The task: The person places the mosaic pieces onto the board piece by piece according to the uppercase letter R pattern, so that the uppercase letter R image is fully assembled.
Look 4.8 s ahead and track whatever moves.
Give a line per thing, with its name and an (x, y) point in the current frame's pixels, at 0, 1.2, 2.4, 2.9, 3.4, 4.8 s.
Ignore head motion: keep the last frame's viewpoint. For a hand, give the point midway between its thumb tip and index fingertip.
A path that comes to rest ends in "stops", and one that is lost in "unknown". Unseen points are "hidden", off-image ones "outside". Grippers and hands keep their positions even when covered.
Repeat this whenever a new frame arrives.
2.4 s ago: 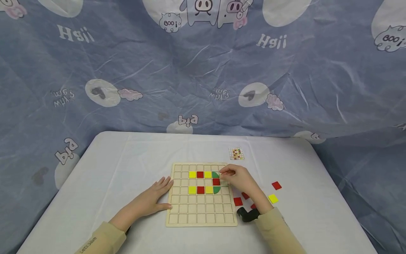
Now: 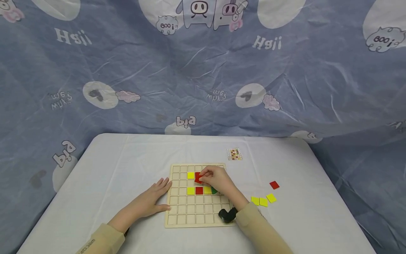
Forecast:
red square tile: (199, 180) (191, 183) stops
red square tile: (274, 185) (274, 185) (274, 186) (274, 184) (255, 180) (190, 199)
right hand: (204, 178) (197, 181) (278, 180) (280, 186) (260, 180) (194, 199)

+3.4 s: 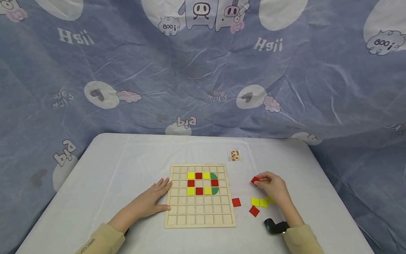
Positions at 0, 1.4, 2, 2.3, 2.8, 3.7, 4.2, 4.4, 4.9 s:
red square tile: (256, 181) (190, 199) stops
yellow square tile: (255, 202) (255, 202) (255, 202) (255, 202) (255, 202) (254, 201) (225, 198) (210, 205) (191, 208)
right hand: (260, 181) (195, 199) (203, 192) (225, 183) (253, 196) (254, 202) (227, 200) (213, 204) (195, 207)

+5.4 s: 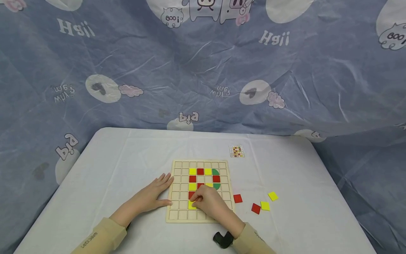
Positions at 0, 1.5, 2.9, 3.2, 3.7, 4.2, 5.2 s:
red square tile: (238, 198) (238, 199) (200, 205) (192, 211) (192, 215) stops
right hand: (195, 204) (242, 198) (206, 205) (198, 211) (197, 214) (205, 207) (276, 197)

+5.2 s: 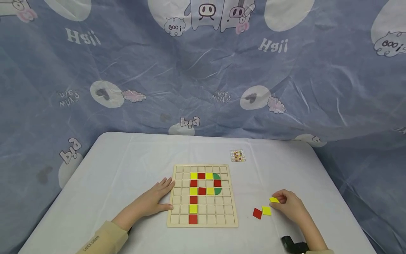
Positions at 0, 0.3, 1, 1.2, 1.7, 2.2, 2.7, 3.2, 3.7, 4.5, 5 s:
yellow square tile: (275, 200) (274, 200) (259, 194) (242, 194) (208, 197) (202, 200) stops
red square tile: (257, 213) (257, 213) (257, 213) (257, 213) (257, 213) (257, 213) (257, 213) (257, 213) (257, 211) (256, 206) (229, 200)
right hand: (277, 201) (278, 201) (263, 196) (247, 195) (213, 196) (206, 199) (211, 197) (246, 195) (257, 211) (254, 208) (229, 202)

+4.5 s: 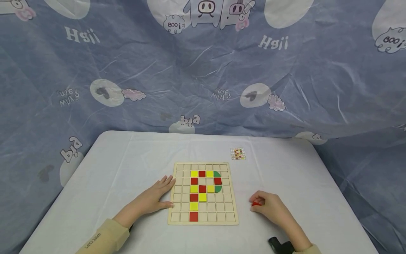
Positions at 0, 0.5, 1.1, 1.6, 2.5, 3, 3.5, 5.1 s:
red square tile: (256, 204) (229, 198) (212, 206) stops
right hand: (255, 206) (229, 199) (213, 205) (214, 204) (264, 201) (268, 209) (264, 207) unknown

